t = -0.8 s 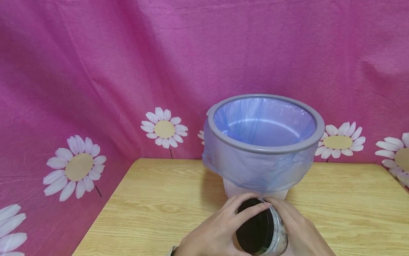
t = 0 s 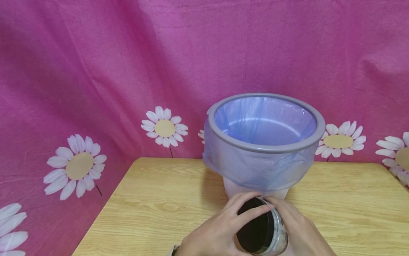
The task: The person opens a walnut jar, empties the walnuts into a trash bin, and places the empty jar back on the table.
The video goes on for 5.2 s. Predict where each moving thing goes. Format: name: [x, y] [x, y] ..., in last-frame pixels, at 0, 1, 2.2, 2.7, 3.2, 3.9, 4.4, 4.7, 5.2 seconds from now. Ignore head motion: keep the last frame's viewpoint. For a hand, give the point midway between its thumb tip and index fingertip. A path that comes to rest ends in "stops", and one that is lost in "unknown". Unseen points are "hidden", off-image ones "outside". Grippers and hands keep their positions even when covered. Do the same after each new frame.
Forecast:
black jar lid: [256, 225] [254, 225] [253, 224] [254, 224] [242, 224] [234, 231] [229, 239] [231, 249] [231, 253]
bunch of walnuts: hidden hidden hidden hidden [265, 224] [264, 226] [268, 227] [270, 227] [274, 229]
left hand: [267, 228] [264, 224] [264, 223] [263, 222] [254, 222] [245, 228] [238, 235] [242, 246] [245, 255]
right hand: [258, 220] [258, 221] [259, 220] [262, 219] [260, 218] [266, 220] [270, 222] [273, 223] [276, 225]

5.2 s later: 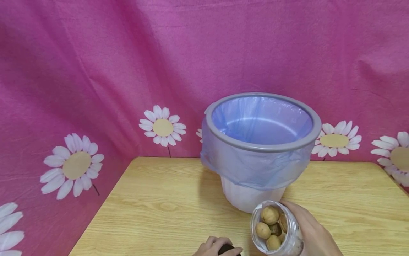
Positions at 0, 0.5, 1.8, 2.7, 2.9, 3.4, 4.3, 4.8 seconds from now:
black jar lid: [228, 251] [228, 253] outside stops
clear plastic jar: [277, 230] [279, 230] [279, 233] [279, 235] [278, 235] [277, 236] [278, 236] [294, 219]
bunch of walnuts: [271, 228] [273, 229] [273, 231] [273, 233] [272, 234] [272, 235] [273, 235] [289, 216]
left hand: [242, 254] [244, 254] [231, 216] [221, 188] [217, 179] [211, 162] [217, 139] [218, 139]
right hand: [273, 223] [274, 224] [275, 226] [274, 228] [275, 229] [275, 230] [277, 230] [290, 217]

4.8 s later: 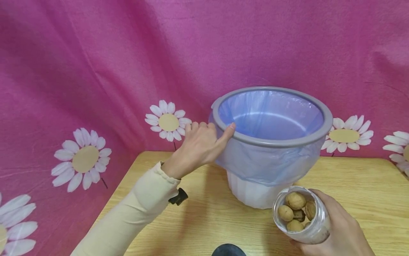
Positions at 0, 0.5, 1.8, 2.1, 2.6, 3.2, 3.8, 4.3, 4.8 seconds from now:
clear plastic jar: [302, 215] [323, 201] [357, 162] [353, 152] [349, 128] [345, 117] [339, 109] [337, 106] [337, 105]
bunch of walnuts: [297, 212] [315, 197] [350, 159] [345, 150] [342, 126] [335, 116] [330, 107] [327, 104] [326, 104]
right hand: [298, 213] [314, 201] [344, 165] [340, 155] [332, 132] [340, 121] [333, 112] [334, 107] [338, 107]

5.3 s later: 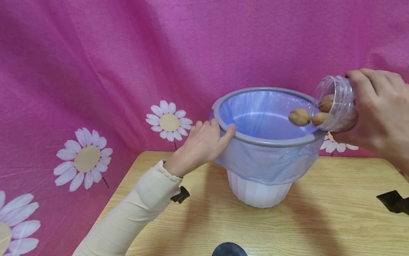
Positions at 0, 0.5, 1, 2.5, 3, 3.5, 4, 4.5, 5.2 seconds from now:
clear plastic jar: [336, 105] [335, 104] [332, 102] [331, 100] [328, 99] [326, 99] [325, 99] [326, 97] [322, 100]
bunch of walnuts: [318, 113] [322, 118] [316, 117] [311, 111] [313, 117] [313, 119] [302, 129] hidden hidden
right hand: [336, 108] [336, 107] [331, 105] [328, 103] [313, 94] [328, 94] [325, 95] [328, 93] [321, 100]

